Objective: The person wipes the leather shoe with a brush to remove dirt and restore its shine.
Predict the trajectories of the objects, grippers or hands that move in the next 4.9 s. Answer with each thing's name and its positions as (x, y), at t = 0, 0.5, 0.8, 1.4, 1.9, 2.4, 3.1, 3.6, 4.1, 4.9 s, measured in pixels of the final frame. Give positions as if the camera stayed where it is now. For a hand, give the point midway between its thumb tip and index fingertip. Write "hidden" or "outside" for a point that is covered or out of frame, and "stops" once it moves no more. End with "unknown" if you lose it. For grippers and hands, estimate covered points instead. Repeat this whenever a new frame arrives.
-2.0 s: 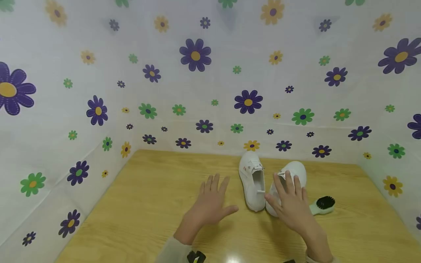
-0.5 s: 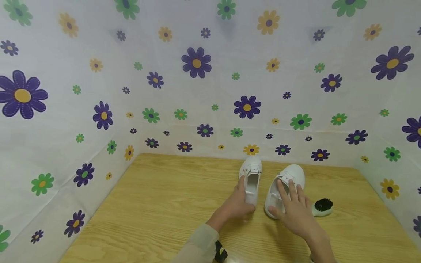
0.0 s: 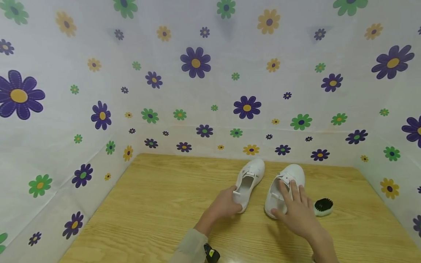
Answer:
white leather shoe: (248, 185) (243, 189) (239, 191) (230, 197) (220, 206) (222, 211) (236, 217) (245, 211) stops
pale green shoe brush: (321, 208) (321, 208) (321, 208) (321, 208) (321, 208) (308, 209) stops
left hand: (230, 193) (221, 198) (216, 200) (201, 202) (185, 206) (185, 205) (203, 209) (212, 203) (209, 200) (207, 204)
right hand: (265, 191) (271, 192) (280, 194) (283, 201) (283, 205) (284, 206) (290, 207) stops

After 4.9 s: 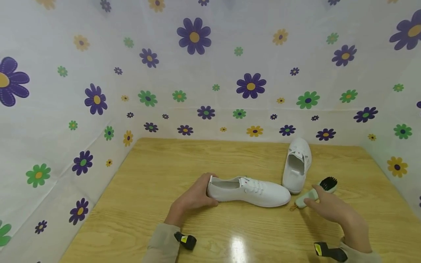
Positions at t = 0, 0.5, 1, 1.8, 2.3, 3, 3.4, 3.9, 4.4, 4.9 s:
white leather shoe: (249, 191) (247, 192) (245, 188) (245, 187) (246, 187) (245, 186) (245, 185) (241, 185) (245, 184) (245, 182)
pale green shoe brush: (317, 192) (316, 192) (316, 192) (317, 192) (320, 190) (322, 187) (291, 179) (249, 169) (219, 187) (221, 185)
left hand: (211, 186) (210, 190) (210, 190) (209, 188) (209, 185) (208, 180) stops
right hand: (295, 187) (296, 186) (301, 187) (290, 189) (298, 190) (307, 189) unknown

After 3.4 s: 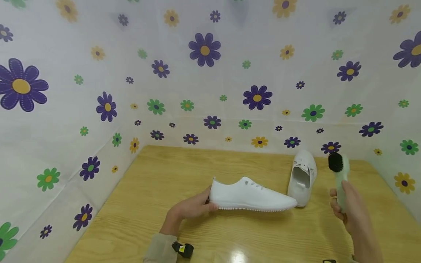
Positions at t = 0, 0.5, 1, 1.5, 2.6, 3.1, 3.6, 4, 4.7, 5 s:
pale green shoe brush: (297, 192) (255, 180) (225, 198) (227, 195) (236, 198) (240, 195) (240, 201) (235, 198) (237, 201) (243, 195)

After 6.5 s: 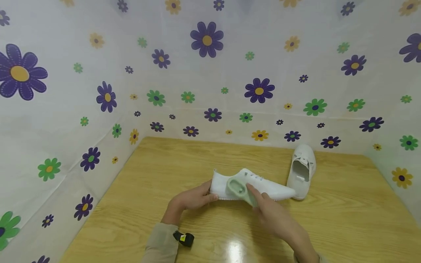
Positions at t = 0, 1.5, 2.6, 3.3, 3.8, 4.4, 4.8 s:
pale green shoe brush: (242, 191) (251, 185) (248, 187) (250, 190) (266, 195) (252, 191) (269, 190)
right hand: (241, 192) (247, 188) (247, 188) (249, 191) (263, 194) (251, 191) (264, 191)

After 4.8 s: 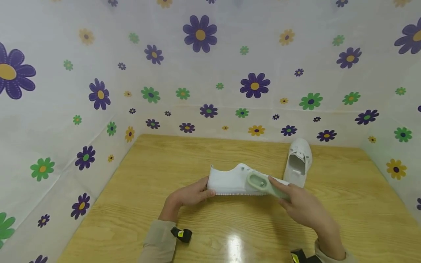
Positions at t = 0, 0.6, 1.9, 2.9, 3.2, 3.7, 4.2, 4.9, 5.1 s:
pale green shoe brush: (265, 185) (248, 188) (227, 189) (250, 187) (269, 188) (260, 189) (278, 183) (290, 186) (277, 183)
right hand: (260, 186) (247, 188) (226, 190) (249, 187) (264, 188) (256, 187) (272, 183) (284, 184) (273, 183)

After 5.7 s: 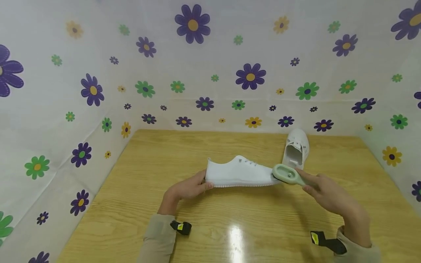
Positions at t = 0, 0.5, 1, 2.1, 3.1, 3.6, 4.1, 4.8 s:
pale green shoe brush: (291, 176) (255, 174) (261, 169) (221, 181) (226, 174) (242, 170) (251, 169) (249, 176)
right hand: (284, 174) (251, 174) (255, 170) (221, 179) (223, 173) (236, 172) (245, 171) (247, 176)

